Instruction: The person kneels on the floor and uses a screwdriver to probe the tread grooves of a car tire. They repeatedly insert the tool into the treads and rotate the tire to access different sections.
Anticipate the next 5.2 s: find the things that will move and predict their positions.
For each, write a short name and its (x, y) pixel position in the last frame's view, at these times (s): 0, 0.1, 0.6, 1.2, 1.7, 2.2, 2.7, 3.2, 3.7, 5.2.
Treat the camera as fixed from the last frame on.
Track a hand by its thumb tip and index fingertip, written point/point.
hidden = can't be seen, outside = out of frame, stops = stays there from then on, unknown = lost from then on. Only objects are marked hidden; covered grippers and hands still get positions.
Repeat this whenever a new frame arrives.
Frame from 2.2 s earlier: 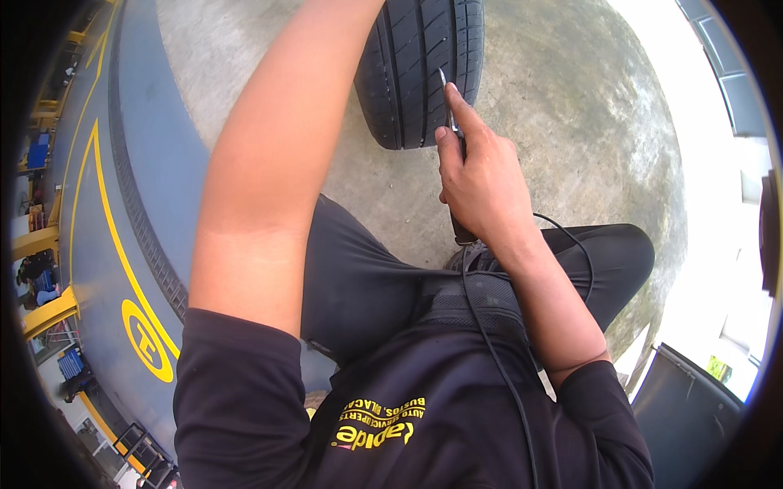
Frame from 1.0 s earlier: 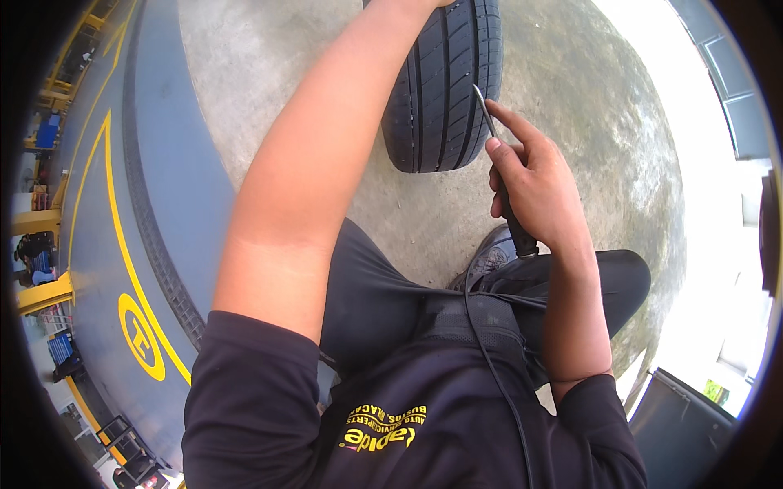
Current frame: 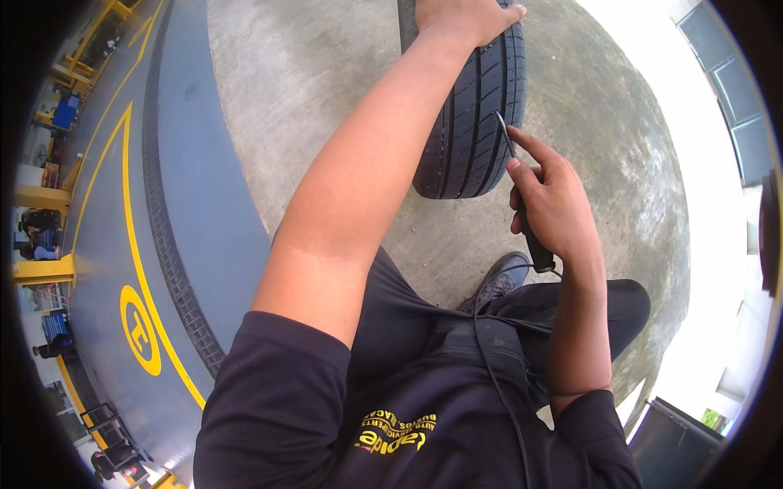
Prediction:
black car tire: (471, 92) (472, 92) (472, 94) (477, 98) (485, 110) (480, 101) (480, 110) (482, 107) (486, 101) (488, 114)
black-handled screwdriver: (521, 193) (517, 193) (527, 196) (545, 174) (551, 209) (553, 195) (539, 233) (540, 216) (560, 187) (569, 218)
left hand: (519, 10)/outside (519, 9)/outside (521, 13)/outside (522, 33)/outside (535, 65)/(517, 17) (528, 55)/(504, 8) (533, 56)/(513, 9) (526, 54)/(504, 8) (511, 44)/(512, 18) (518, 43)/(519, 21)
right hand: (515, 164)/(511, 140) (511, 163)/(508, 139) (519, 172)/(507, 144) (539, 132)/(528, 102) (543, 188)/(539, 174) (555, 168)/(542, 147) (540, 208)/(520, 178) (533, 188)/(516, 156) (563, 149)/(550, 125) (563, 186)/(554, 159)

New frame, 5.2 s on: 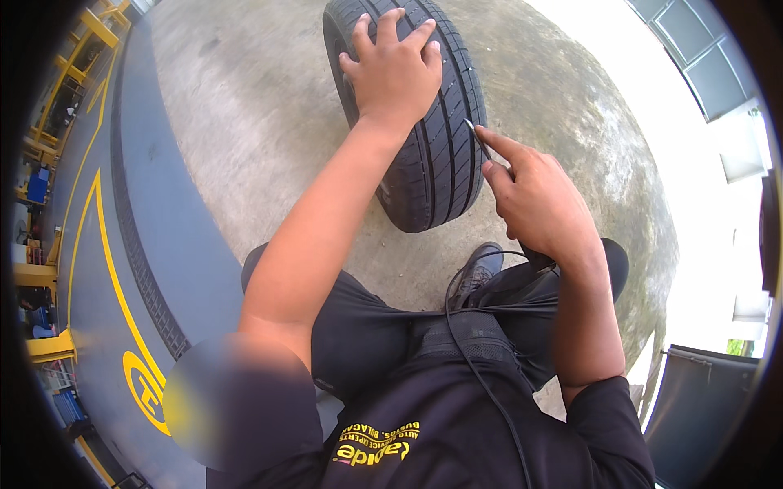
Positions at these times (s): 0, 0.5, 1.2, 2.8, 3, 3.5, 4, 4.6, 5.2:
black-handled screwdriver: (508, 196) (496, 181) (496, 182) (502, 176) (499, 212) (509, 155) (512, 157) (500, 162) (511, 156)
left hand: (429, 47)/(427, 26) (431, 47)/(428, 25) (417, 42)/(412, 22) (438, 58)/(434, 34) (438, 64)/(435, 41) (427, 50)/(421, 29) (431, 51)/(424, 29) unknown
right hand: (491, 167)/(482, 145) (485, 144)/(481, 125) (488, 155)/(477, 130) (485, 136)/(477, 110) (478, 189)/(464, 169) (493, 121)/(477, 99) (498, 123)/(481, 102) (480, 121)/(468, 94) (491, 122)/(476, 100)

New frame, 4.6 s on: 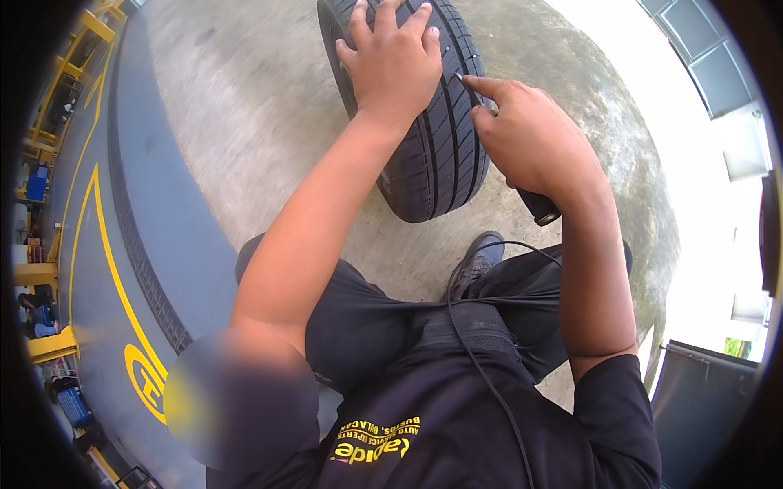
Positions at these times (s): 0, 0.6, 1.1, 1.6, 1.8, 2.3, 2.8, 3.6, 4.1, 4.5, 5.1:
black-handled screwdriver: (504, 149) (515, 144) (532, 138) (538, 62) (550, 72) (562, 84) (593, 60) (546, 79) (557, 87) (547, 77) (601, 70)
right hand: (483, 106)/(471, 78) (496, 107)/(479, 84) (516, 125)/(505, 104) (531, 64)/(511, 52) (547, 68)/(545, 68) (551, 84)/(531, 67) (579, 58)/(559, 50) (534, 79)/(512, 72) (545, 85)/(526, 73) (536, 79)/(511, 70) (578, 66)/(562, 57)

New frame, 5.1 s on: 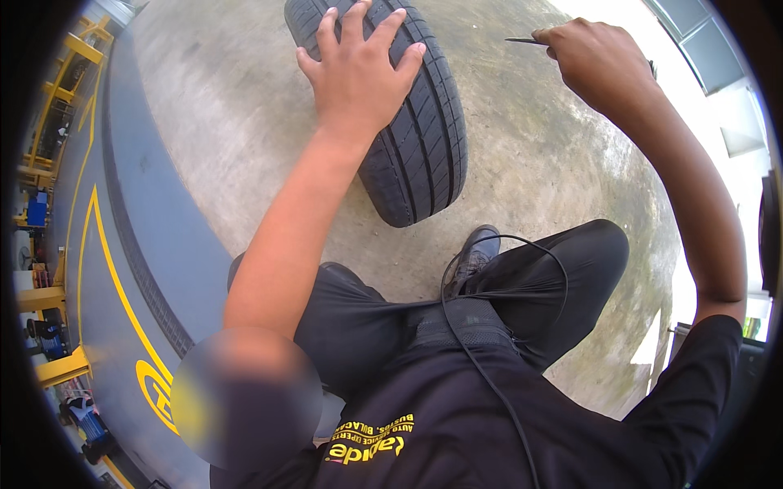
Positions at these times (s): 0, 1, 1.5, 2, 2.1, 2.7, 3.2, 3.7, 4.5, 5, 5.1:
black car tire: (389, 110) (364, 111) (371, 111) (371, 102) (375, 106) (372, 104) (368, 104) (364, 113) (386, 110) stops
black-handled screwdriver: (580, 53) (573, 72) (553, 70) (538, 68) (543, 72) (545, 68) (482, 124) (534, 98) (515, 111) (508, 99) (502, 97)
left hand: (416, 50)/(398, 13) (390, 45)/(374, 15) (441, 42)/(426, 16) (446, 36)/(430, 9) (439, 42)/(422, 14) (445, 45)/(429, 17) (449, 44)/(432, 16) (446, 57)/(428, 27) (412, 71)/(399, 37) (410, 74)/(399, 39) (398, 75)/(389, 41)
right hand: (555, 51)/(538, 43) (572, 73)/(561, 61) unknown

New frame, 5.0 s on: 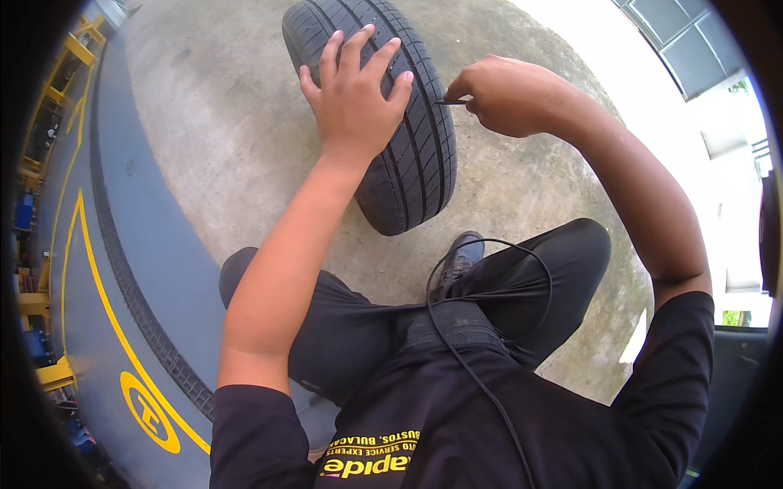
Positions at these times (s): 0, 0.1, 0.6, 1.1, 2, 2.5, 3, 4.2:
black car tire: (382, 115) (378, 114) (364, 113) (377, 107) (378, 112) (381, 111) (375, 118) (392, 146)
black-handled screwdriver: (492, 100) (486, 99) (462, 99) (478, 100) (496, 123) (495, 115) (491, 130) (525, 138)
left hand: (402, 76)/(394, 45) (392, 78)/(385, 46) (377, 101)/(371, 66) (397, 96)/(393, 62) (392, 87)/(387, 55) (407, 93)/(392, 54) (395, 81)/(378, 43) (408, 71)/(390, 33)
right hand: (481, 101)/(458, 100) (468, 100)/(448, 98) (457, 111)/(437, 112) (476, 114)/(462, 115) (479, 133)/(471, 132) (473, 118)/(465, 126) (467, 126)/(467, 128) (483, 140)/(493, 145)

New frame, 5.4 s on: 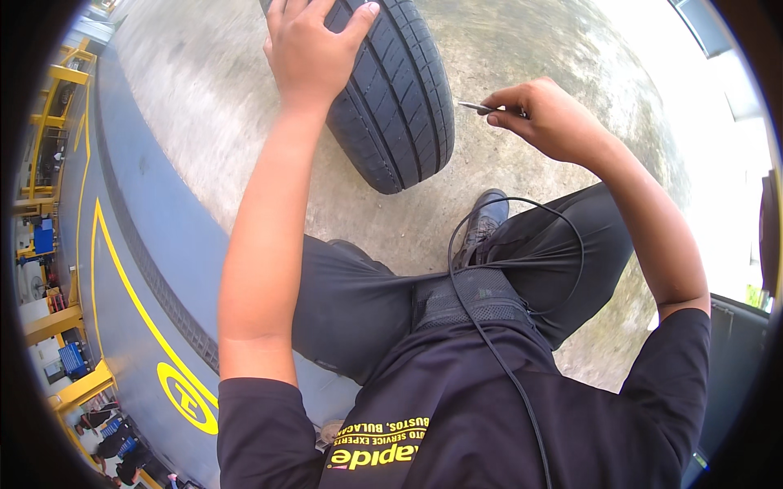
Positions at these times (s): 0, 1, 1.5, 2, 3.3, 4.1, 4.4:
black car tire: (369, 78) (356, 65) (366, 70) (369, 77) (354, 58) stops
black-handled screwdriver: (519, 117) (472, 125) (493, 51) (499, 17) (486, 130) (472, 178) (480, 175)
left hand: (364, 9)/outside (317, 5)/outside (359, 14)/outside (387, 14)/outside outside stops
right hand: (488, 117)/(485, 108) (434, 114)/(453, 132) (446, 48)/(475, 67) (491, 24)/(480, 30) (435, 66)/(419, 96) (429, 122)/(417, 148) (433, 119)/(424, 146)

